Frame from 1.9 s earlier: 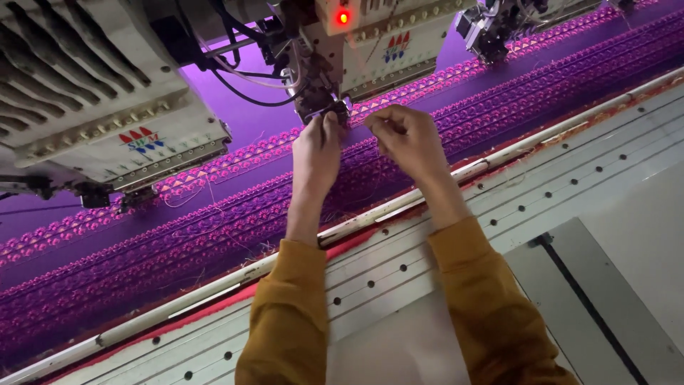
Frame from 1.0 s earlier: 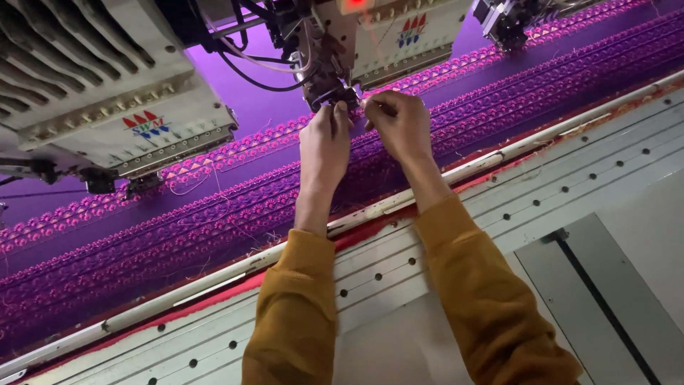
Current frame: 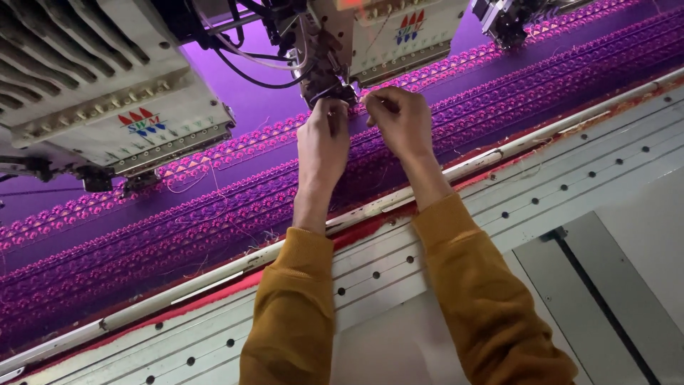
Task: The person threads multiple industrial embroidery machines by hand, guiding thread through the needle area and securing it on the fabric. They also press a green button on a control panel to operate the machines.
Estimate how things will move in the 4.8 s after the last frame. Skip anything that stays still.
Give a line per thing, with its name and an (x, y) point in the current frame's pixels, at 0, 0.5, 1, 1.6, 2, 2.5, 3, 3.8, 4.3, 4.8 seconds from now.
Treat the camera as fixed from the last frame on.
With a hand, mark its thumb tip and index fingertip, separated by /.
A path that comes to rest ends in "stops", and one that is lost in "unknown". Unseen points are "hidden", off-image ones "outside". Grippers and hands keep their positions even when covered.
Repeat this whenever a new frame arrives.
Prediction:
thin pink embroidery thread: (359, 102) (357, 102) (356, 103) (360, 98) (363, 91) (371, 89) (398, 170) stops
left hand: (341, 110)/(346, 107) (342, 110)/(345, 106) (342, 111)/(346, 108) (356, 116)/(355, 91) (355, 101)/(357, 90) (361, 97)/(359, 95) (363, 145)/(365, 137) (387, 158)/(389, 155) (382, 158)/(388, 155) (369, 152)/(372, 155)
right hand: (366, 104)/(362, 102) (364, 102)/(360, 104) (365, 104)/(361, 102) (368, 98)/(365, 97) (369, 93)/(365, 90) (382, 92)/(374, 88) (390, 110)/(379, 89) (386, 107)/(363, 97) (392, 109)/(372, 95) (389, 128)/(369, 102)

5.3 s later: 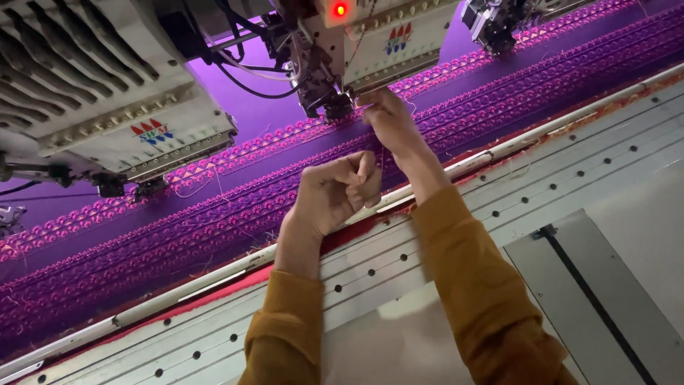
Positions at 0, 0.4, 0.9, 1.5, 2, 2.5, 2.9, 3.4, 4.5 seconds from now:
thin pink embroidery thread: (382, 155) (384, 144) (379, 134) (381, 151) hidden hidden hidden hidden hidden
left hand: (352, 183)/(359, 178) (371, 187)/(380, 184) (359, 188)/(371, 178) (348, 187)/(350, 177) outside unknown
right hand: (368, 123)/(357, 103) (375, 106)/(383, 117) (397, 70)/(386, 81) (370, 76)/(362, 78) outside unknown

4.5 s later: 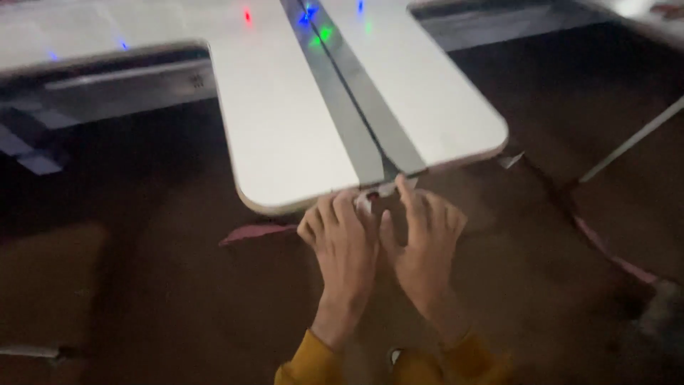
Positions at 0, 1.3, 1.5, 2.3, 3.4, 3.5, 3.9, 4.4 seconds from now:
left hand: (359, 206)/(353, 201) (354, 86)/(354, 80) (347, 84)/(347, 80) (348, 67)/(344, 61) (297, 57)/(295, 53) (294, 52)/(291, 47) (285, 39)/(284, 33) (279, 29)/(279, 26)
right hand: (389, 212)/(397, 176) (361, 90)/(363, 74) (354, 83)/(356, 73) (355, 72)/(358, 63) (303, 56)/(303, 48) (299, 51)/(299, 43) (291, 38)/(289, 30) (283, 28)/(284, 25)

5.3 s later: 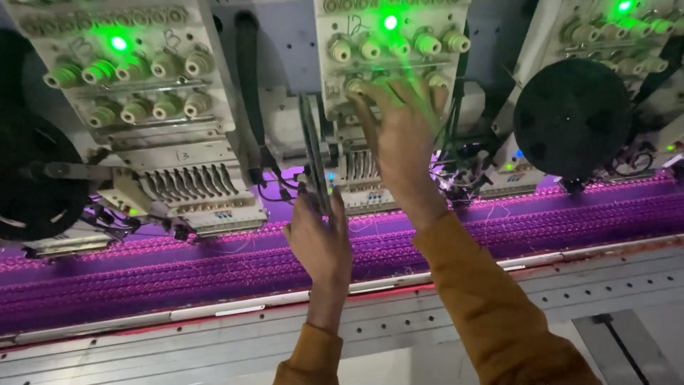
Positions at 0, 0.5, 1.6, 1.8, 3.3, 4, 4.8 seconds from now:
left hand: (338, 194)/(321, 202) (338, 191)/(327, 179) (355, 210)/(358, 198) (357, 204)/(362, 197) (348, 211)/(348, 213) (349, 214)/(346, 217) (344, 214)/(340, 213)
right hand: (346, 93)/(358, 87) (367, 108)/(369, 84) (356, 162)/(373, 157) (356, 159)/(374, 160) (353, 206)/(362, 203) (328, 197)/(354, 207) (338, 213)/(358, 206)

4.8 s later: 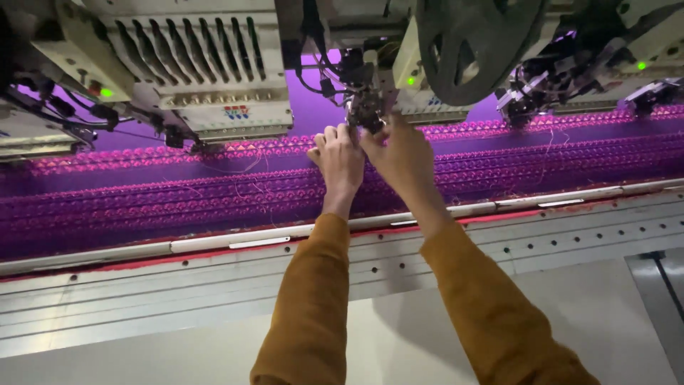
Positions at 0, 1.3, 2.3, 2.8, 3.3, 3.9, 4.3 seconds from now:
thin pink embroidery thread: (244, 167) (266, 150) (247, 148) (242, 162) (259, 164) (243, 171) (238, 169)
left hand: (354, 139)/(348, 138) (258, 227)/(258, 219) (241, 154)/(240, 152) (241, 170)/(243, 167) (264, 165)/(276, 162) (266, 194)/(281, 189) (271, 193)/(282, 188)
right hand: (357, 135)/(377, 129) (302, 130)/(315, 127) (286, 121)/(290, 117) (278, 127)/(277, 127) (283, 251)/(272, 244) (284, 109)/(285, 112) (277, 108)/(281, 112)

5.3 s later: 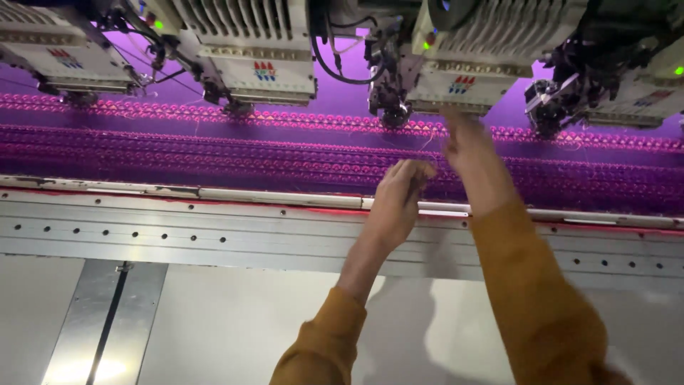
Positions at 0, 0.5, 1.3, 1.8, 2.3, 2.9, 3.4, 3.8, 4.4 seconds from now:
thin pink embroidery thread: (430, 141) (423, 145) (408, 148) (409, 152) (406, 150) (409, 153) (422, 161) (429, 164) (433, 166)
left hand: (416, 183)/(431, 176) (365, 171)/(382, 165) (417, 174)/(412, 174) (399, 157)/(393, 152) (400, 161)/(385, 163) (383, 177)/(384, 172) (397, 183)/(399, 182) (420, 166)/(416, 168) (420, 160)/(420, 154)
right hand: (444, 115)/(444, 120) (393, 211)/(376, 216) (422, 164)/(412, 134) (426, 189)/(421, 177) (422, 193)/(418, 174) (413, 176)/(401, 169) (446, 184)/(440, 174) stops

